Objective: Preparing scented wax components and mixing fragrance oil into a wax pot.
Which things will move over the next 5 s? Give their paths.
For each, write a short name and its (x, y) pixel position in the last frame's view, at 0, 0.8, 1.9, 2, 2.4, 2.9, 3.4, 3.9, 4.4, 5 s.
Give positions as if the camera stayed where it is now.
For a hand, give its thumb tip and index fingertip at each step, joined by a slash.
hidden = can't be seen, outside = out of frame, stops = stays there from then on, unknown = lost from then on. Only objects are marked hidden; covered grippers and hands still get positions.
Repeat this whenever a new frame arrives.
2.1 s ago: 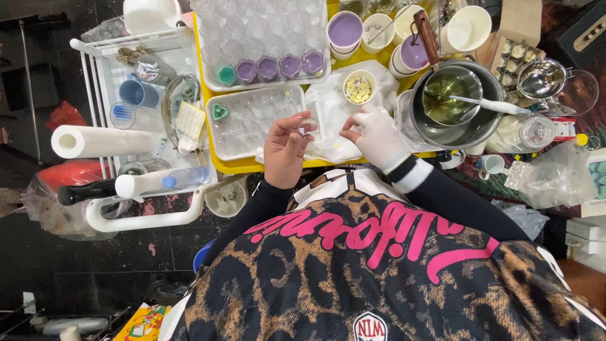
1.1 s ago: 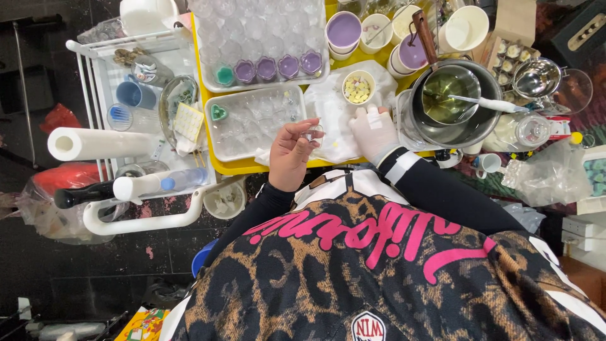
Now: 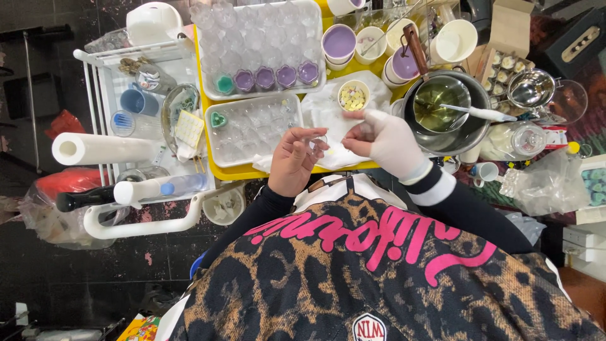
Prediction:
small clear plastic candle cup: (318, 145) (348, 158) (345, 165) (345, 165) (345, 164) (344, 163) (344, 160) (343, 159) (344, 158) (336, 157)
left hand: (296, 144)/(311, 134) (336, 174)/(341, 149) (336, 183)/(337, 159) (335, 184)/(337, 159) (338, 182)/(337, 158) (340, 179)/(337, 157) (346, 182)/(334, 159) (347, 181)/(333, 159) (347, 182)/(333, 163) (333, 171)/(332, 150)
right hand: (347, 143)/(343, 120) (365, 166)/(363, 160) (353, 174)/(351, 166) (353, 174)/(350, 166) (354, 172)/(354, 164) (351, 169)/(354, 160) (354, 169)/(356, 158) (350, 172)/(355, 160) stops

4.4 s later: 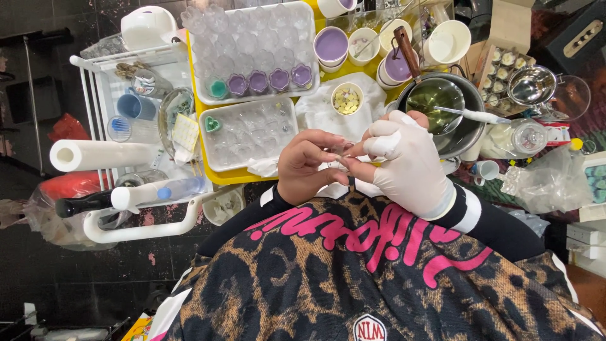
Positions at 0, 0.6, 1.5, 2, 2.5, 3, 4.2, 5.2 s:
small clear plastic candle cup: (341, 155) (334, 155) (329, 153) (327, 154) (326, 158) (322, 154) (317, 144) (317, 144)
left hand: (345, 180)/(330, 161) (331, 169)/(330, 148) (316, 161)/(326, 143) (311, 157)/(324, 141) (309, 159)/(315, 133) (249, 149)/(256, 143) (307, 134)/(297, 116) (312, 138)/(303, 113)
right hand: (346, 172)/(352, 157) (344, 168)/(350, 157) (339, 161)/(341, 158) (343, 167)/(347, 151) (328, 177)/(319, 147) (326, 160)/(336, 143) (338, 151)/(350, 144) (355, 146)/(363, 145)

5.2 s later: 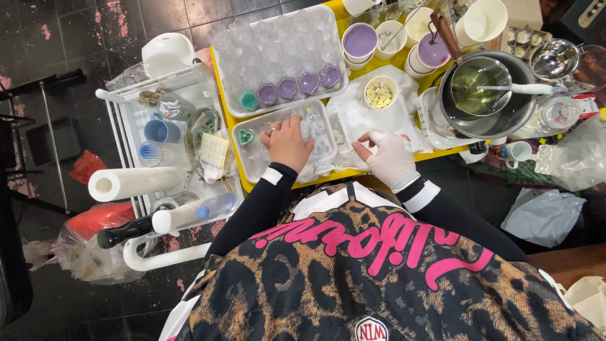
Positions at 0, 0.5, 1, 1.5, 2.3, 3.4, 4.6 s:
left hand: (311, 143)/(300, 120) (321, 122)/(301, 113) (315, 122)/(302, 111) (280, 152)/(264, 142) (281, 171)/(266, 161) (314, 128)/(303, 112) (293, 135)/(285, 126)
right hand: (353, 147)/(361, 145) (353, 147)/(360, 145) (353, 146)/(360, 143) (313, 117)/(313, 115) (314, 117)/(311, 120) (348, 126)/(353, 124) (366, 144)/(365, 141)

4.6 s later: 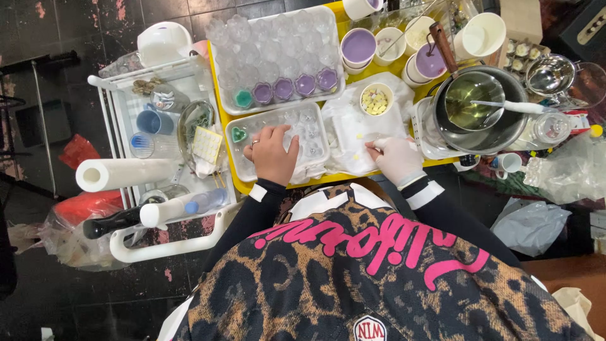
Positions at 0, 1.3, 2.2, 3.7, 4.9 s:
small clear plastic candle cup: hidden hidden (315, 154) (319, 162) (333, 164)
left hand: (297, 139)/(289, 129) (287, 169)/(281, 162) (306, 141)/(321, 141) (311, 147)/(319, 146) (336, 153)/(344, 160)
right hand: (369, 150)/(368, 147) (311, 146)/(311, 133) (366, 115)/(376, 108) (381, 95)/(378, 92) (356, 166)/(353, 161)

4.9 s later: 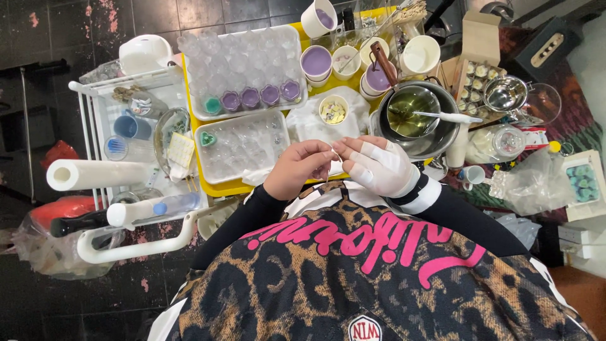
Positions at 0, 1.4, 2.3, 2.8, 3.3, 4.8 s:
short candle wick with metal base: (334, 152) (333, 159) (357, 144) (345, 151) (319, 166) (314, 168)
left hand: (328, 154)/(335, 160) (329, 163)/(330, 163) (323, 158)/(320, 158) (308, 142)/(310, 149) (305, 157)/(316, 150) (300, 162)/(326, 152)
right hand: (348, 164)/(345, 159) (338, 161)/(348, 156) (363, 148)/(377, 141) (350, 155)/(360, 150) (328, 177)/(335, 173) (323, 176)/(326, 168)

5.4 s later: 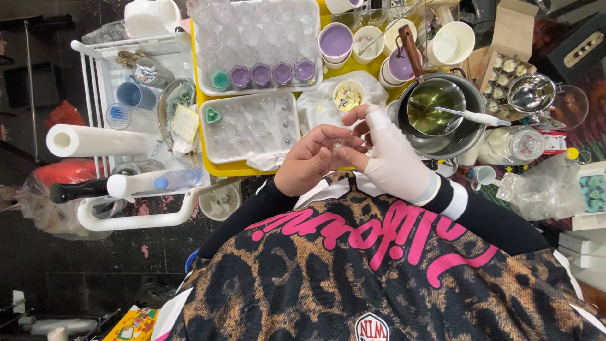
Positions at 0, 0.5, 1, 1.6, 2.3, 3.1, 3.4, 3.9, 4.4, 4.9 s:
small clear plastic candle cup: (337, 149) (337, 150) (332, 149) (333, 150) (334, 149) (281, 138) (275, 146) (285, 153) (303, 139) (321, 135)
short candle wick with metal base: (337, 149) (337, 150) hidden hidden (334, 149) (287, 147) (275, 146) (289, 142) (303, 139) hidden
left hand: (323, 151)/(348, 136) (321, 153)/(344, 136) (317, 150)/(344, 130) (318, 151)/(346, 131) (321, 153)/(347, 132) (270, 147)/(275, 121) (287, 157)/(276, 134) (301, 161)/(290, 139) (315, 149)/(306, 126) (331, 145)/(323, 121)
right hand: (338, 155)/(348, 122) (337, 156)/(343, 124) (343, 157)/(339, 145) (342, 158)/(339, 148) (341, 160)/(343, 150) (344, 149)/(349, 145) (350, 143)/(350, 142) (344, 143)/(351, 141) (365, 146)/(374, 149) (403, 39)/(411, 38)

